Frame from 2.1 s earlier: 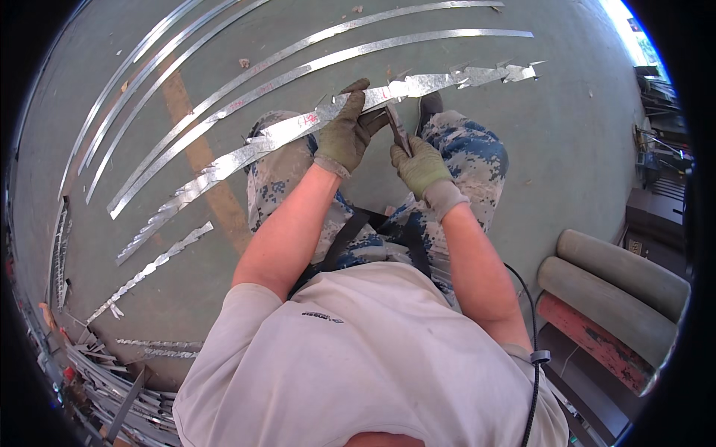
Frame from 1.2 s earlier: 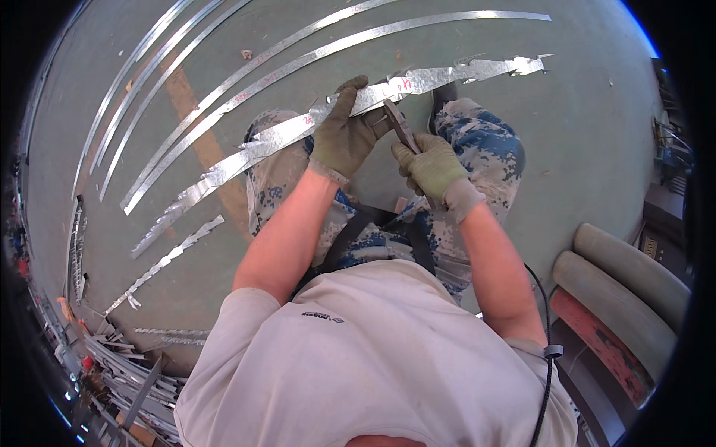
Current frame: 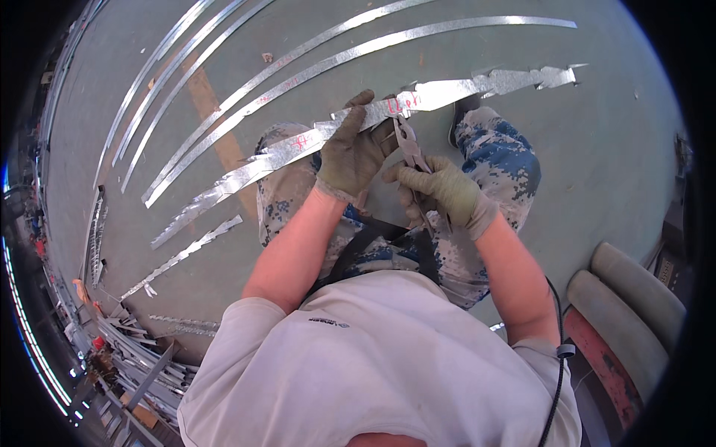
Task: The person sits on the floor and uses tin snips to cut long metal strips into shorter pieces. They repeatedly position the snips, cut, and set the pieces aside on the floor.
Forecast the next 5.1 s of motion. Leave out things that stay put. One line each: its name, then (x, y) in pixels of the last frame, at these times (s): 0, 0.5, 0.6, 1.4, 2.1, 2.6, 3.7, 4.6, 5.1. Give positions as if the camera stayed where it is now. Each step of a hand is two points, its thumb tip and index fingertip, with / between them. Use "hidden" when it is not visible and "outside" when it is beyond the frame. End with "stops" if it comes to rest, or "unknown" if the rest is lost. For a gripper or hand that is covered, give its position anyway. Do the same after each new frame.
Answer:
long notched metal strip with red writing: (349, 121) (320, 125) (319, 128) (333, 109) (340, 109) (331, 116) (325, 124) (311, 113) (319, 120)
metal snips: (417, 165) (414, 157) (412, 154) (478, 118) (444, 170) (420, 149) (421, 143) (430, 113) (429, 133)
left hand: (356, 110)/(371, 91) (300, 130)/(316, 108) (291, 136)/(308, 112) (351, 81)/(376, 68) (342, 92)/(370, 80) (350, 95)/(375, 81) (361, 93)/(382, 81) (392, 79)/(407, 77) (365, 83)/(386, 80)
right hand: (402, 172)/(393, 180) (402, 169)/(388, 167) (400, 168)/(389, 167) (467, 130)/(443, 118) (426, 182)/(422, 164) (407, 164)/(411, 150) (403, 160)/(404, 159) (432, 138)/(451, 123) (422, 156)/(432, 145)

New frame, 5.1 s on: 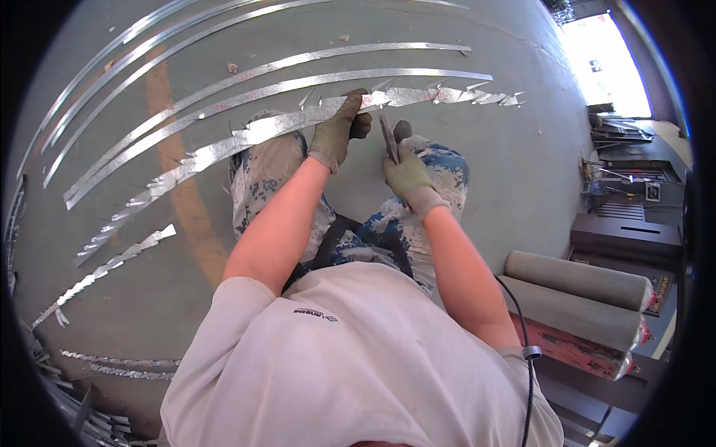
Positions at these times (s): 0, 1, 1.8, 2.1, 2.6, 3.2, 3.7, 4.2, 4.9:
long notched metal strip with red writing: (300, 118) (316, 114) (314, 114) (320, 111) (322, 111) (325, 109) (329, 111) (333, 107) (318, 103)
metal snips: (390, 143) (373, 151) (375, 149) (374, 149) (371, 151) (375, 152) (383, 146) (381, 146) (409, 132)
left hand: (355, 92)/(365, 95) (332, 93)/(350, 87) (322, 93)/(343, 90) (323, 94)/(343, 91) (322, 94)/(344, 90) (320, 95)/(343, 90) (320, 100)/(340, 92) (327, 98)/(344, 88) (307, 101)/(320, 81)
right hand: (385, 160)/(390, 154) (373, 168)/(372, 154) (372, 160)/(377, 162) (371, 163)/(371, 166) (370, 163)/(372, 158) (369, 163)/(364, 172) (384, 156)/(372, 172) (383, 153)/(366, 169) (416, 139)/(391, 151)

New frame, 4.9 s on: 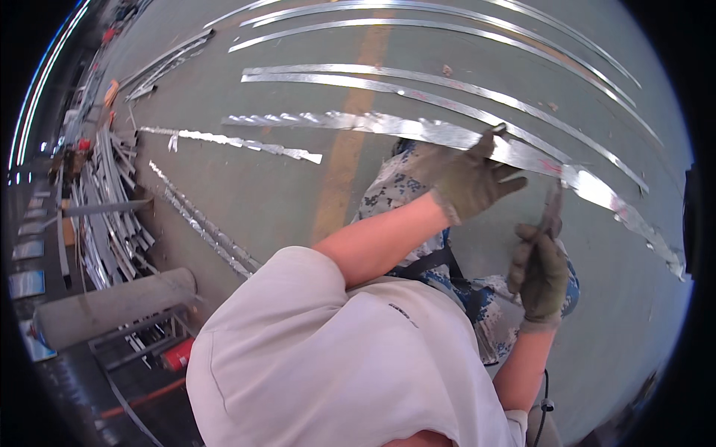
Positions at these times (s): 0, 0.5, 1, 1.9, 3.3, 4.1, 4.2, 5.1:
long notched metal strip with red writing: (494, 148) (521, 163) (488, 159) (489, 159) (477, 153) (474, 148) (480, 150) (489, 153)
metal snips: (548, 226) (590, 254) (524, 248) (521, 231) (531, 224) (534, 218) (532, 223) (517, 220)
left hand: (487, 139)/(507, 130) (505, 148)/(527, 146) (511, 160)/(522, 159) (514, 159)/(526, 160) (526, 161)/(534, 161) (525, 158)/(531, 161) (524, 156)/(530, 159) (518, 155)/(530, 155)
right hand: (549, 236)/(524, 231) (584, 263)/(566, 252) (517, 251)/(508, 246) (509, 233)/(506, 232) (515, 236)/(526, 236) (524, 232)/(537, 232) (523, 233)/(536, 231) (509, 229)/(520, 224)

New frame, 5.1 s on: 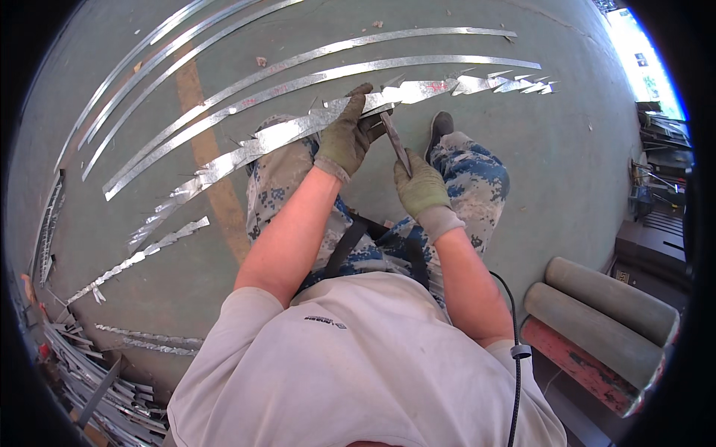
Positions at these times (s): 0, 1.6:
long notched metal strip with red writing: (330, 114) (344, 113)
left hand: (358, 96)/(371, 87) (335, 99)/(365, 94)
right hand: (397, 164)/(406, 150) (405, 162)/(391, 175)

